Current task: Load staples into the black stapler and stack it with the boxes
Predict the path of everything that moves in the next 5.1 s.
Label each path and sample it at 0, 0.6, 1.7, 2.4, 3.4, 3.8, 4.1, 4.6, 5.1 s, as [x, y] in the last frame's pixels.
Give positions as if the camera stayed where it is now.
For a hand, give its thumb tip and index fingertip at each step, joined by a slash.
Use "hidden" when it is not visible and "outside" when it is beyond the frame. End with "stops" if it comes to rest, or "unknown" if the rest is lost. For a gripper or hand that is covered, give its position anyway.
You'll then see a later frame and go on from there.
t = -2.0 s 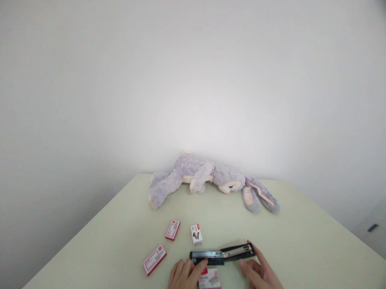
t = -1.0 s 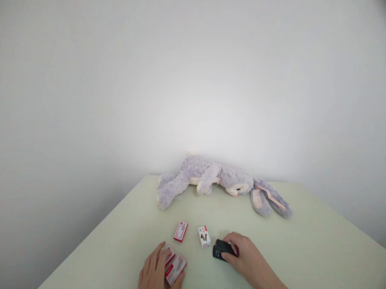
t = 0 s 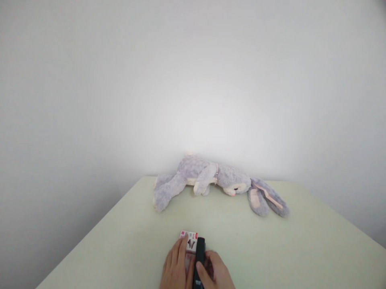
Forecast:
black stapler: [200, 262] [155, 252] [156, 253] [156, 253] [156, 253] [156, 253] [163, 241] [226, 256] [225, 254]
red and white staple box: [189, 265] [145, 258] [144, 262] stops
pink-bordered staple box: [183, 237] [141, 234] [142, 237] stops
small white box with black picture: [191, 242] [148, 234] stops
left hand: [189, 261]/[188, 239] [136, 251]/[141, 231] [215, 273]/[214, 249] [215, 275]/[214, 251] [214, 278]/[215, 253] outside/[219, 267] outside outside/[220, 261] [208, 286]/[205, 257]
right hand: [198, 261]/[198, 259] [158, 249]/[160, 240] [230, 274]/[233, 248] unknown

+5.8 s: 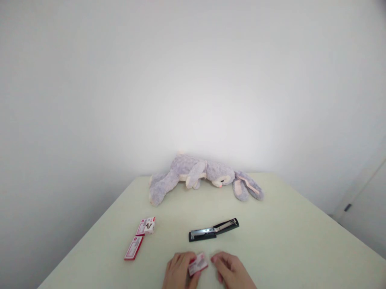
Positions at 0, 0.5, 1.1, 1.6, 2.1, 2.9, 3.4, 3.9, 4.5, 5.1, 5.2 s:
black stapler: [213, 230] [213, 230] [213, 230] [213, 230] [213, 230] [219, 238] [219, 239] [220, 241] [214, 235] [212, 243] [212, 242]
red and white staple box: [187, 250] [219, 255] [215, 257] [215, 257] [220, 255] [214, 257] [214, 257] [214, 257] [221, 259] [204, 254] [204, 253]
strip of silver staples: hidden hidden [215, 252] [219, 246] [213, 244] [204, 241] [206, 242] hidden hidden hidden hidden
right hand: [213, 256]/[214, 268] [228, 251]/[234, 259] [223, 252]/[218, 251] [226, 252]/[220, 252] [233, 265]/[225, 256] [209, 242]/[206, 245] [215, 243]/[211, 242] [229, 238]/[227, 235] [216, 234]/[216, 234] [212, 241]/[212, 238] [210, 242]/[211, 237]

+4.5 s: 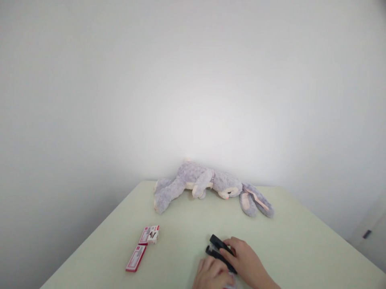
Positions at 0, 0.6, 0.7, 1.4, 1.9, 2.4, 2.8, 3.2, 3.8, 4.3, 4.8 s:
black stapler: [222, 251] [219, 260] stops
red and white staple box: [230, 280] [210, 272] [210, 271] [210, 270] hidden hidden hidden hidden hidden hidden hidden
pink-bordered staple box: [136, 258] [136, 258] [136, 258] [175, 284] [212, 270] [211, 270] [211, 270] [211, 270] hidden hidden hidden
pink-bordered staple box: [145, 235] [145, 235] [145, 235] [145, 235] [145, 235] [146, 231] [146, 242] [178, 268] [210, 269] stops
small white box with black picture: [153, 234] [153, 234] [153, 234] [153, 234] [153, 234] [153, 234] [153, 234] [153, 234] [158, 230] [195, 241] [207, 246]
left hand: [225, 283]/[231, 283] outside/[211, 252] outside/[209, 248] outside/[175, 264] outside/[217, 263] [153, 231]/[157, 219] [145, 259]/[147, 240] [174, 280]/[175, 259] [169, 235]/[166, 230] [192, 232]/[193, 233] [201, 244]/[201, 238]
right hand: [224, 251]/[223, 250] [219, 258]/[218, 254] [218, 259]/[217, 253] [220, 261]/[219, 254] [219, 261]/[217, 257] [220, 260]/[218, 256] [220, 262]/[218, 258] [219, 262]/[218, 257] [223, 276]/[230, 252] outside/[224, 252] [213, 288]/[218, 254]

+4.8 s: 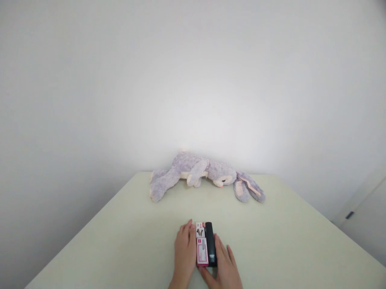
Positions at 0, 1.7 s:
black stapler: [210, 244] [276, 234]
pink-bordered staple box: [202, 250] [271, 238]
small white box with black picture: [200, 230] [260, 221]
left hand: [194, 229]/[195, 224] [193, 251]/[191, 232]

